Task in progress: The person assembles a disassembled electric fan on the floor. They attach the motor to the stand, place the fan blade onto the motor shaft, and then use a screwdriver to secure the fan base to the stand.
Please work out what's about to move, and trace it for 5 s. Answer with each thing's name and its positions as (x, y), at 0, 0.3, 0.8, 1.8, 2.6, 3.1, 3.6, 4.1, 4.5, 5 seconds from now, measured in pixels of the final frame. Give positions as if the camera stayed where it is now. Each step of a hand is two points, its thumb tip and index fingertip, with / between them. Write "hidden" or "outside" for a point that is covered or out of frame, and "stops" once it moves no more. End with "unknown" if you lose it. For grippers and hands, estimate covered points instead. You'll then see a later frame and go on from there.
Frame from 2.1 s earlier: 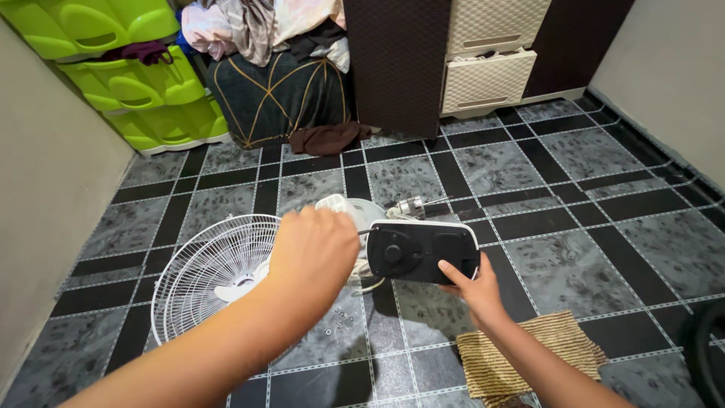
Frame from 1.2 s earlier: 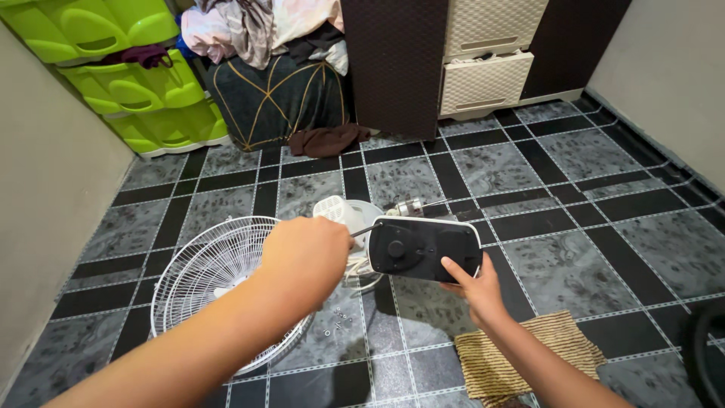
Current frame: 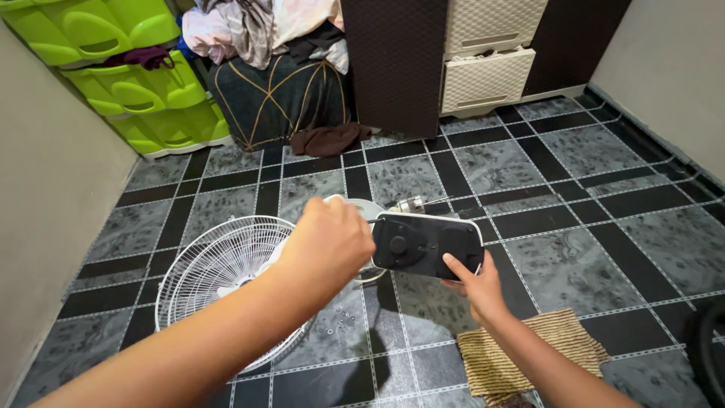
white fan stand with black base plate and motor: (426, 244) (425, 246) (425, 246) (427, 243) (426, 247) (425, 254) stops
long screwdriver with black handle: (352, 227) (354, 230) (355, 221) (355, 225) (321, 216) (333, 329) (354, 375) (354, 355) (355, 364) (355, 364)
left hand: (344, 244)/(339, 234) (362, 244)/(329, 244) (367, 221)/(346, 201) (371, 247)/(342, 232) (313, 239)/(300, 235) (338, 340)/(328, 329) (362, 391)/(350, 383) (362, 371)/(348, 359) (315, 356)/(319, 342) (320, 352)/(321, 346)

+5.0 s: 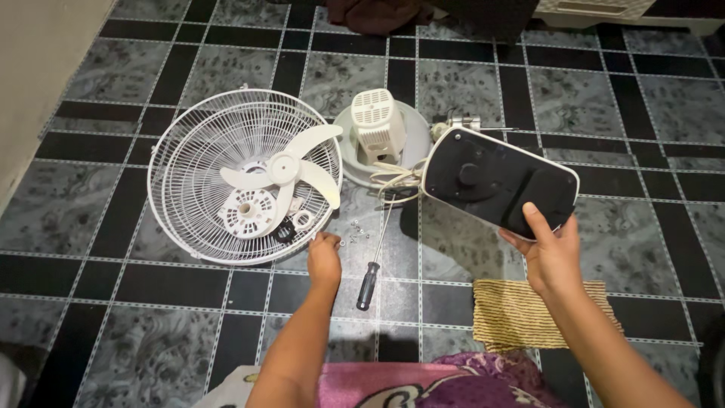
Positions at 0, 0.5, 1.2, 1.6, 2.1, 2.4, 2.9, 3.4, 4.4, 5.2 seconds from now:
small silver screw: (338, 240) (389, 210) (432, 191) (431, 192) (431, 191) (432, 192) (431, 190) (442, 191) (446, 189) (449, 190)
left hand: (336, 246)/(338, 241) (387, 216)/(388, 212) (432, 193)/(429, 192) (429, 191)/(427, 193) (431, 190)/(426, 196) (432, 191)/(428, 175) (432, 190)/(424, 173) (442, 194)/(431, 181) (424, 188)/(432, 189) (372, 284)/(365, 258)
right hand: (531, 208)/(540, 195) (531, 207)/(540, 196) (528, 207)/(539, 194) (526, 206)/(539, 195) (526, 208)/(538, 194) (528, 208)/(540, 196) (495, 224)/(503, 214) (449, 203)/(450, 198) (481, 192)/(459, 193) (485, 191)/(458, 192)

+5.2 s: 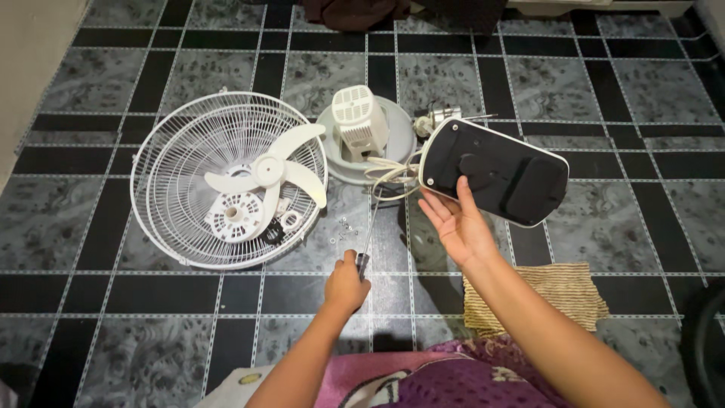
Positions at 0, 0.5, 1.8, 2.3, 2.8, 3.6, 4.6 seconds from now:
white fan stand with black base plate and motor: (492, 171) (502, 160) (500, 161) (502, 162) (502, 162) (501, 162) (503, 175)
long screwdriver with black handle: (365, 254) (360, 190) (429, 172) (430, 171) (425, 173) (616, 183) (356, 197)
small silver screw: (431, 181) (442, 169) (443, 167) (444, 168) (445, 167) hidden hidden
left hand: (362, 279)/(353, 255) (354, 199)/(338, 184) (375, 187)/(344, 171) (375, 185)/(344, 169) (370, 187)/(339, 171) (461, 219)/(454, 172) (361, 199)/(353, 184)
right hand: (465, 180)/(440, 183) (465, 171)/(453, 173) (465, 169)/(453, 174) (466, 170)/(454, 175) (467, 169)/(454, 174) (463, 175)/(456, 179) (468, 188)/(453, 191)

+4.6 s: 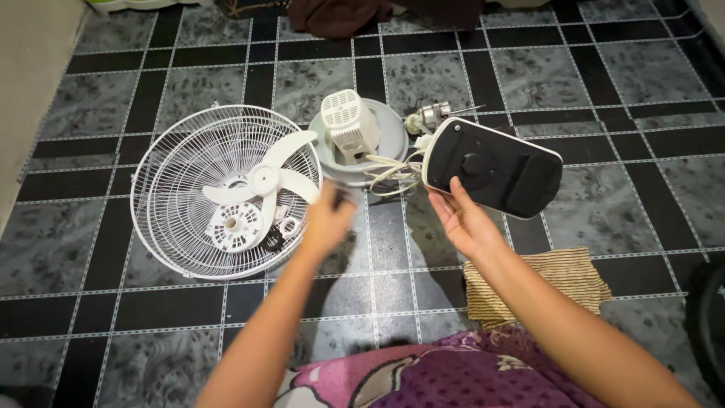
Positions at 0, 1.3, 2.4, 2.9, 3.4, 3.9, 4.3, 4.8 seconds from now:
white fan stand with black base plate and motor: (491, 167) (437, 199) (438, 203) (438, 203) (438, 203) (444, 197) (444, 193) (429, 185)
long screwdriver with black handle: (341, 197) (375, 241) (373, 270) stops
small silver screw: hidden hidden hidden hidden hidden (405, 224) (412, 207) (403, 192)
left hand: (350, 199)/(342, 186) (398, 248)/(395, 242) (396, 286)/(398, 280) (387, 266)/(390, 264) (404, 271)/(398, 265) (401, 232)/(400, 228) (412, 216)/(411, 211) (402, 200)/(399, 196)
right hand: (455, 181)/(442, 185) (419, 230)/(415, 235) (383, 248)/(378, 249) (420, 254)/(418, 246) (416, 248)/(417, 239) (449, 235)/(428, 219) (457, 222)/(417, 206) (432, 219)/(390, 210)

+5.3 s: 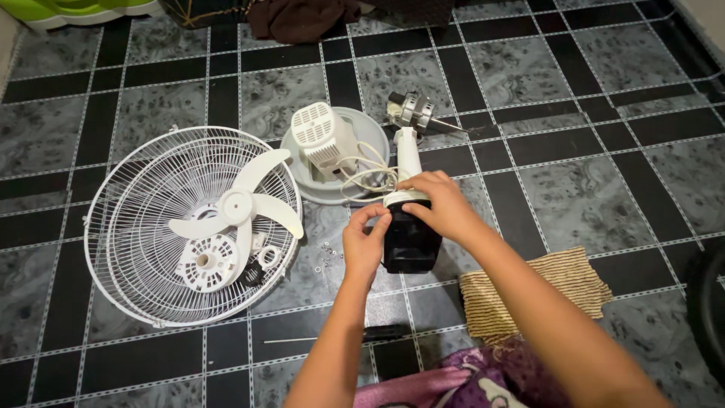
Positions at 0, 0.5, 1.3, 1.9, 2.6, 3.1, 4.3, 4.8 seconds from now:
white fan stand with black base plate and motor: (410, 202) (409, 201) (410, 201) (411, 203) (404, 200) (401, 198) (398, 169) (398, 169)
long screwdriver with black handle: (364, 334) (364, 334) (364, 334) (364, 334) (364, 334) (354, 337) (337, 280) (341, 284)
small silver screw: (387, 211) (388, 208) (388, 208) (389, 212) (383, 211) (383, 211) (378, 173) (380, 173)
left hand: (388, 218)/(386, 213) (388, 215)/(387, 211) (386, 213)/(381, 210) (387, 217)/(381, 210) (370, 324)/(358, 321) (394, 303)/(386, 319) (366, 302)/(357, 265) (357, 283)/(361, 261)
right hand: (406, 209)/(400, 189) (400, 205)/(395, 187) (393, 216)/(394, 189) (395, 217)/(396, 192) (391, 216)/(390, 191) (389, 217)/(390, 190) (385, 177)/(390, 155) (386, 178)/(390, 155)

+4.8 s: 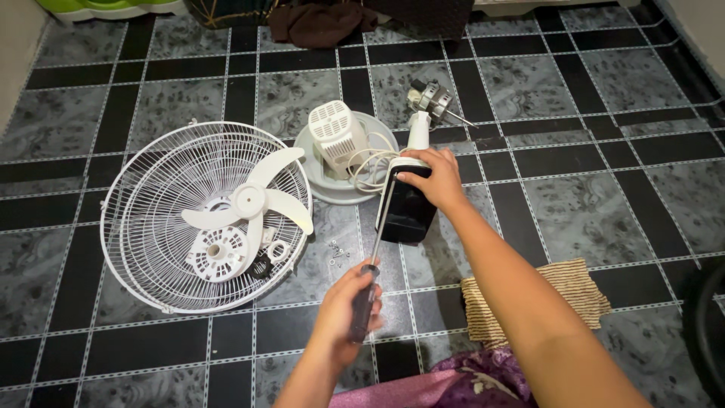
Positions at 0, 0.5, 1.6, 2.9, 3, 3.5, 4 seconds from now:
long screwdriver with black handle: (372, 266) (373, 266) (371, 259) (375, 249) (376, 259) (371, 256) (370, 261)
left hand: (371, 277)/(374, 257) (383, 291)/(363, 255) (384, 275)/(359, 251) (378, 276)/(361, 245) (382, 271)/(363, 242) (373, 275)/(359, 266) (356, 268)/(365, 262)
right hand: (400, 180)/(405, 157) (399, 179)/(405, 157) (397, 172)/(405, 152) (398, 168)/(406, 152) stops

